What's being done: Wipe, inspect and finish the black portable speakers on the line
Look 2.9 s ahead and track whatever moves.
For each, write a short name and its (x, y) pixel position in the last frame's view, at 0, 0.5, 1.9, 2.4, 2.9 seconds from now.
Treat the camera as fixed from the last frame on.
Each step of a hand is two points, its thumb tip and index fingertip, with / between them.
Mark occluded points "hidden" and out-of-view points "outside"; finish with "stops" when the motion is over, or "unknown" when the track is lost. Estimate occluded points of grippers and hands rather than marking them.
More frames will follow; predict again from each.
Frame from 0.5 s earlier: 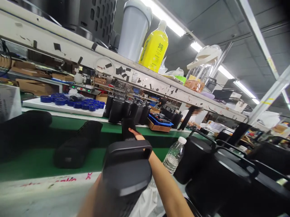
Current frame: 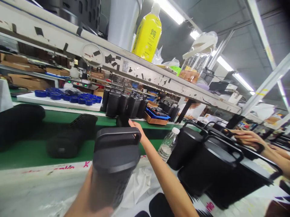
black portable speaker with handle: (113, 172) (116, 174) (94, 178) (95, 174) hidden
white wiping cloth: (137, 187) (137, 187) (149, 141) (129, 181) (131, 154)
left hand: (111, 198)/(99, 160) (108, 201)/(102, 161) (84, 182)/(96, 156) (92, 173)/(94, 154) unknown

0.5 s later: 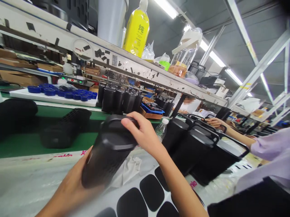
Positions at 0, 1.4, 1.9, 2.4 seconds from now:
black portable speaker with handle: (108, 154) (90, 162) (91, 159) hidden
white wiping cloth: (128, 171) (140, 130) (123, 164) (123, 142)
left hand: (102, 177)/(97, 147) (81, 164)/(92, 144) (88, 157)/(90, 143) unknown
right hand: (124, 119)/(123, 123) (141, 142)/(137, 130) (130, 181)/(118, 169) (111, 160)/(112, 142)

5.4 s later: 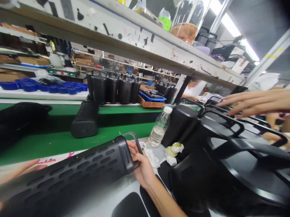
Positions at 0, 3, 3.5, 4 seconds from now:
black portable speaker with handle: (77, 178) (212, 180) stops

